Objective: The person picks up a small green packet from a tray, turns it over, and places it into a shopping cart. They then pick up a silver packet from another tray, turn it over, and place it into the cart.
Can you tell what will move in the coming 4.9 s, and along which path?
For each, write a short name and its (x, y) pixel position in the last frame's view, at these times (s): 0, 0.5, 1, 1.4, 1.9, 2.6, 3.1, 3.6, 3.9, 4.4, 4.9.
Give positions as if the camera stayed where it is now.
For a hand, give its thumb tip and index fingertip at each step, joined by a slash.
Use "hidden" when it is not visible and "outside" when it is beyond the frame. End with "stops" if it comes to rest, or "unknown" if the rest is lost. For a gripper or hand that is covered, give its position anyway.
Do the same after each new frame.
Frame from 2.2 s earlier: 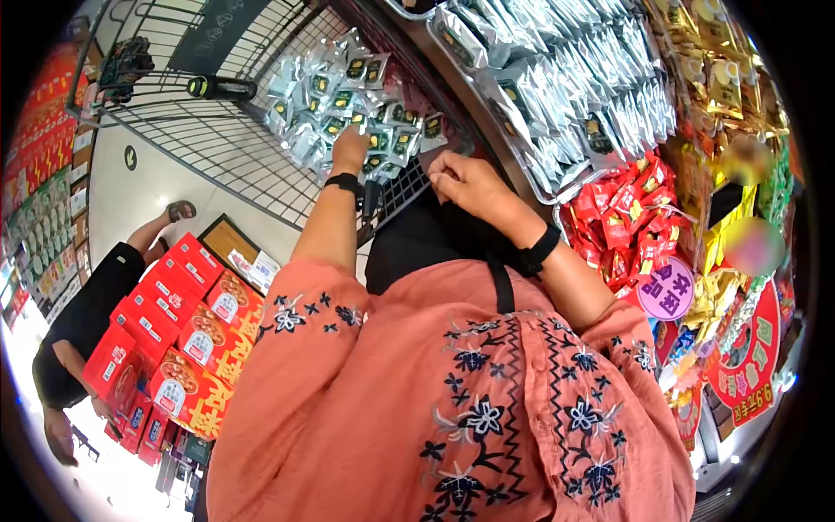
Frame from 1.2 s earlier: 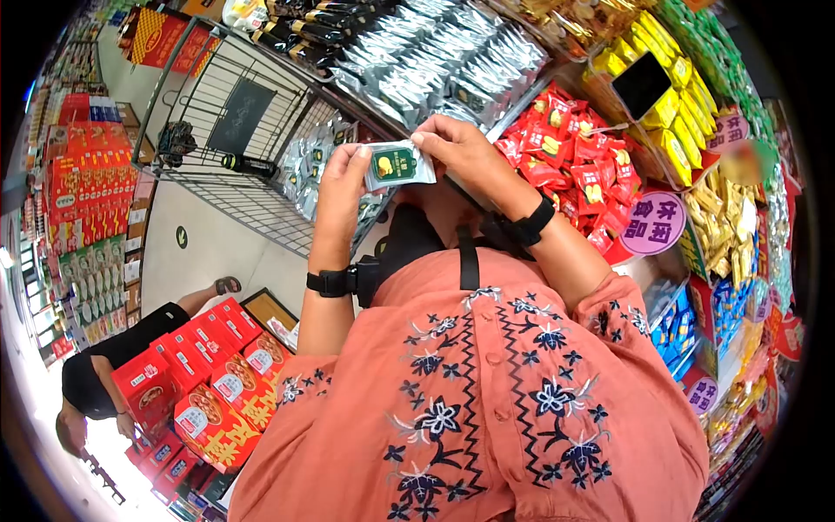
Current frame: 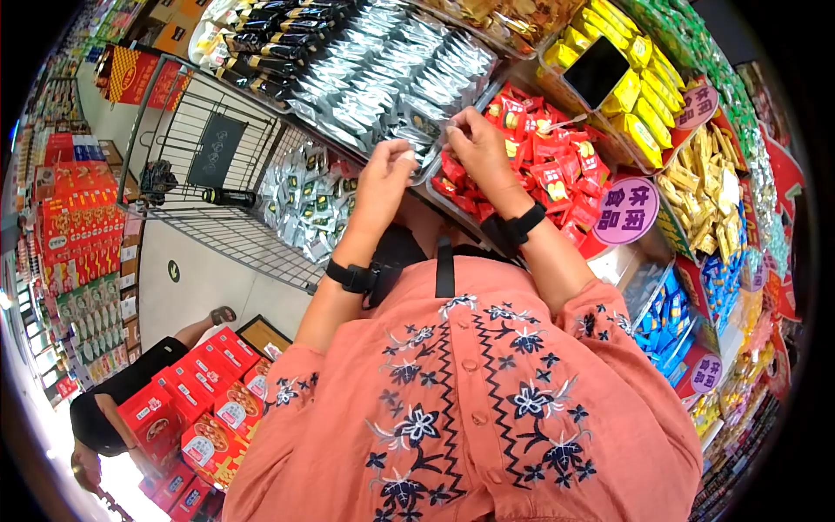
silver snack packet with green label: hidden hidden hidden hidden hidden (349, 201) (348, 201) (299, 196) (276, 190) (317, 188) (373, 170)
left hand: (410, 153)/(410, 145) (436, 135)/(418, 117) (446, 133)/(423, 121) (435, 143)/(419, 131) (304, 187)/(309, 191) (359, 206)/(347, 206) (362, 207)/(347, 211) (309, 200)/(309, 205) (287, 195)/(296, 187) (304, 193)/(314, 192) (348, 174)/(358, 177)
right hand: (449, 128)/(453, 130) (449, 126)/(456, 123) (447, 127)/(455, 123) (445, 130)/(456, 126) (356, 193)/(360, 189) (350, 211)/(357, 209) (358, 213)/(363, 214) (340, 205)/(343, 204) (315, 192)/(320, 190) (350, 182)/(358, 188) (403, 168)/(415, 176)

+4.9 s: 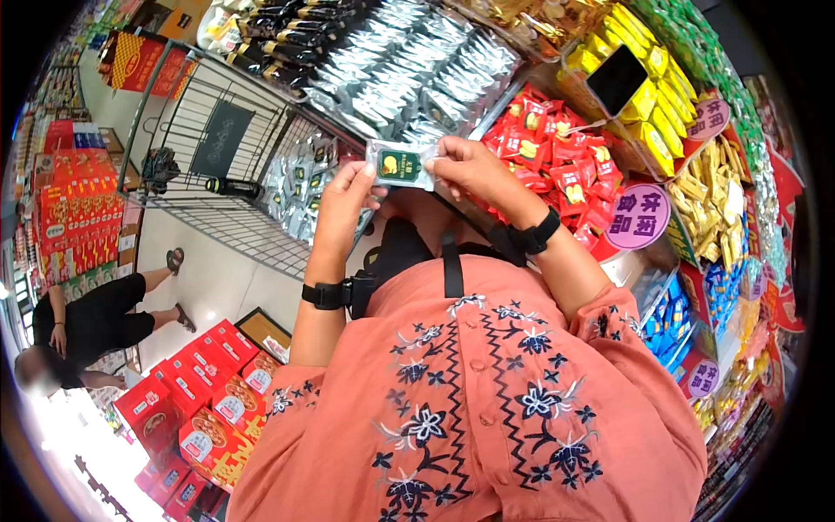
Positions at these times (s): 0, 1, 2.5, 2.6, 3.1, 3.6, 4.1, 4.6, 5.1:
silver snack packet with green label: (402, 164) (444, 132) (432, 130) (432, 130) hidden hidden hidden hidden hidden
silver snack packet with green label: hidden hidden hidden hidden hidden hidden hidden (378, 183) (361, 180)
left hand: (370, 167)/(379, 171) (444, 132)/(432, 123) (433, 117)/(427, 140) (405, 125)/(408, 146) (336, 184)/(338, 192) (384, 165)/(372, 173) (365, 194)/(365, 198) (378, 201)/(380, 175) (381, 182)/(377, 168)
right hand: (429, 163)/(439, 172) (460, 133)/(469, 128) (460, 129)/(475, 127) (455, 128)/(466, 130) (361, 205)/(366, 199) (371, 203)/(377, 199) (368, 207)/(373, 202) (390, 215)/(394, 211) (403, 209)/(403, 204)

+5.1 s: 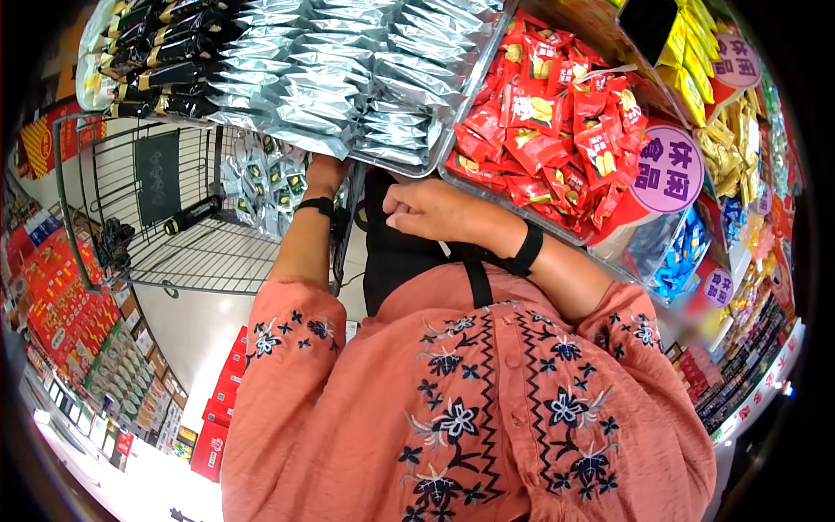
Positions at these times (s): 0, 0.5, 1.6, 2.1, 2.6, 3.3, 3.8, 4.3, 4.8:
silver snack packet with green label: (325, 165) (301, 178) (430, 136) (424, 132) (427, 128) (423, 130) hidden hidden hidden
left hand: (349, 156)/(339, 139) (300, 194)/(302, 197) (421, 182)/(411, 148) (418, 149)/(397, 118) (420, 142)/(397, 110) (423, 142)/(403, 113) (304, 212)/(316, 199) (291, 173)/(301, 176) (302, 148)/(306, 152)
right hand: (395, 221)/(392, 210) (390, 234)/(387, 219) (455, 142)/(458, 122) (448, 133)/(456, 121) (457, 126)/(470, 114) (453, 128)/(472, 116) (373, 242)/(379, 226) (346, 229)/(348, 221) (327, 209)/(329, 202)

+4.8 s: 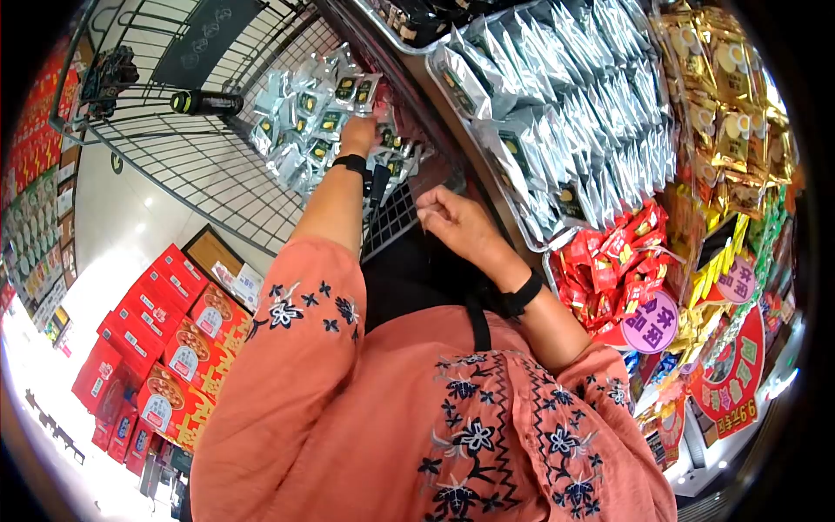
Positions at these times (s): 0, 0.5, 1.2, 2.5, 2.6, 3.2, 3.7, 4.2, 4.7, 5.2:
silver snack packet with green label: hidden (353, 142) (469, 246) (565, 249) (580, 241) (572, 233) (570, 226) (567, 249) hidden hidden
left hand: (378, 117)/(378, 124) (353, 150)/(351, 156) (413, 254)/(406, 226) (540, 256)/(527, 237) (545, 259)/(535, 236) (570, 262)/(562, 217) (577, 262)/(560, 213) (551, 268)/(539, 235) (350, 159)/(351, 158) (390, 131)/(385, 136)
right hand: (421, 215)/(422, 207) (421, 212)/(419, 199) (502, 263)/(473, 239) (591, 268)/(587, 264) (600, 266)/(599, 259) (595, 253)/(600, 249) (594, 246)/(603, 244) (604, 274)/(611, 268) (469, 273)/(461, 250) (427, 210)/(425, 188)

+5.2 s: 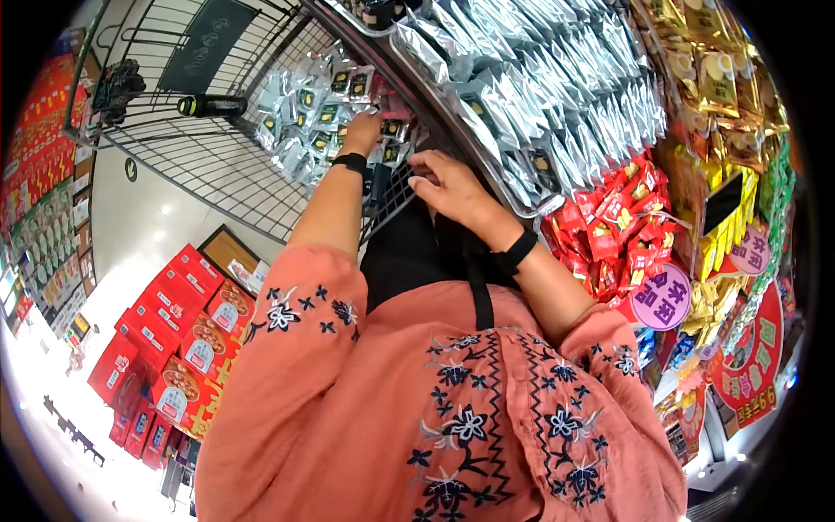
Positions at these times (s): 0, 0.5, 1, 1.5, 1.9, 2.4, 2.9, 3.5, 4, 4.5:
silver snack packet with green label: hidden (376, 121) (410, 172) (460, 224) (522, 243) (559, 217) (556, 199) (556, 198) (552, 192) hidden
left hand: (384, 118)/(381, 124) (377, 124)/(373, 135) (378, 166)/(376, 158) (439, 215)/(431, 198) (507, 223)/(500, 209) (543, 232)/(538, 198) (555, 225)/(535, 176) (557, 220)/(534, 177) (552, 211)/(529, 167) (521, 219)/(513, 191)
right hand: (412, 183)/(411, 164) (406, 175)/(412, 137) (424, 177)/(411, 159) (484, 231)/(469, 209) (547, 256)/(544, 247) (578, 222)/(586, 219) (571, 213)/(584, 208) (578, 217)/(590, 212) (562, 224)/(566, 204) (534, 241)/(531, 227)

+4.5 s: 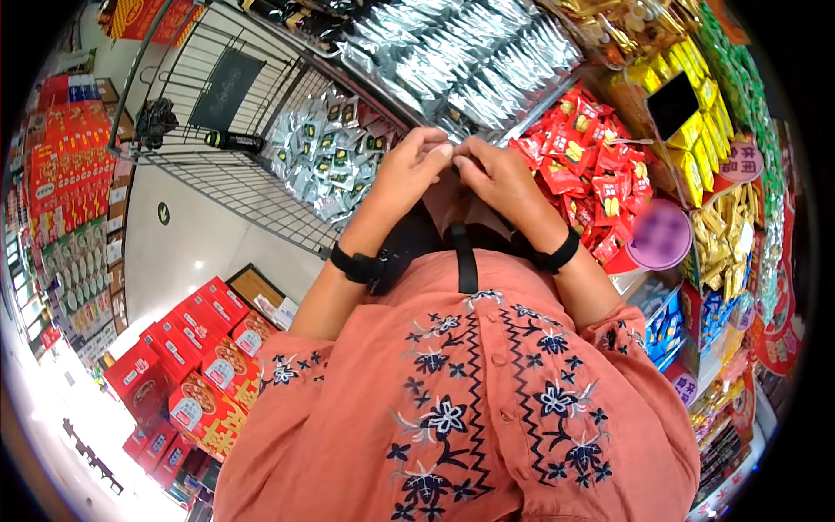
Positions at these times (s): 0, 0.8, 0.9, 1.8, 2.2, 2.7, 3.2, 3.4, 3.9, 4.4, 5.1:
silver snack packet with green label: hidden hidden hidden (317, 142) (356, 144) (425, 156) (450, 165) (465, 163) (474, 141) (473, 135) (467, 140)
left hand: (445, 147)/(443, 136) (366, 132)/(359, 118) (366, 133)/(362, 119) (299, 153)/(300, 158) (341, 178)/(319, 151) (354, 161)/(363, 145) (420, 160)/(424, 154) (426, 164)/(425, 158) (468, 149)/(453, 129) (468, 145)/(451, 125) (458, 152)/(450, 136)
right hand: (461, 161)/(459, 154) (379, 176)/(383, 171) (381, 173)/(385, 169) (365, 164)/(366, 162) (393, 136)/(388, 139) (455, 159)/(441, 148) (481, 174)/(484, 163) (490, 170)/(495, 162) (496, 142)/(505, 136) (487, 144)/(503, 134) (495, 143)/(507, 135)

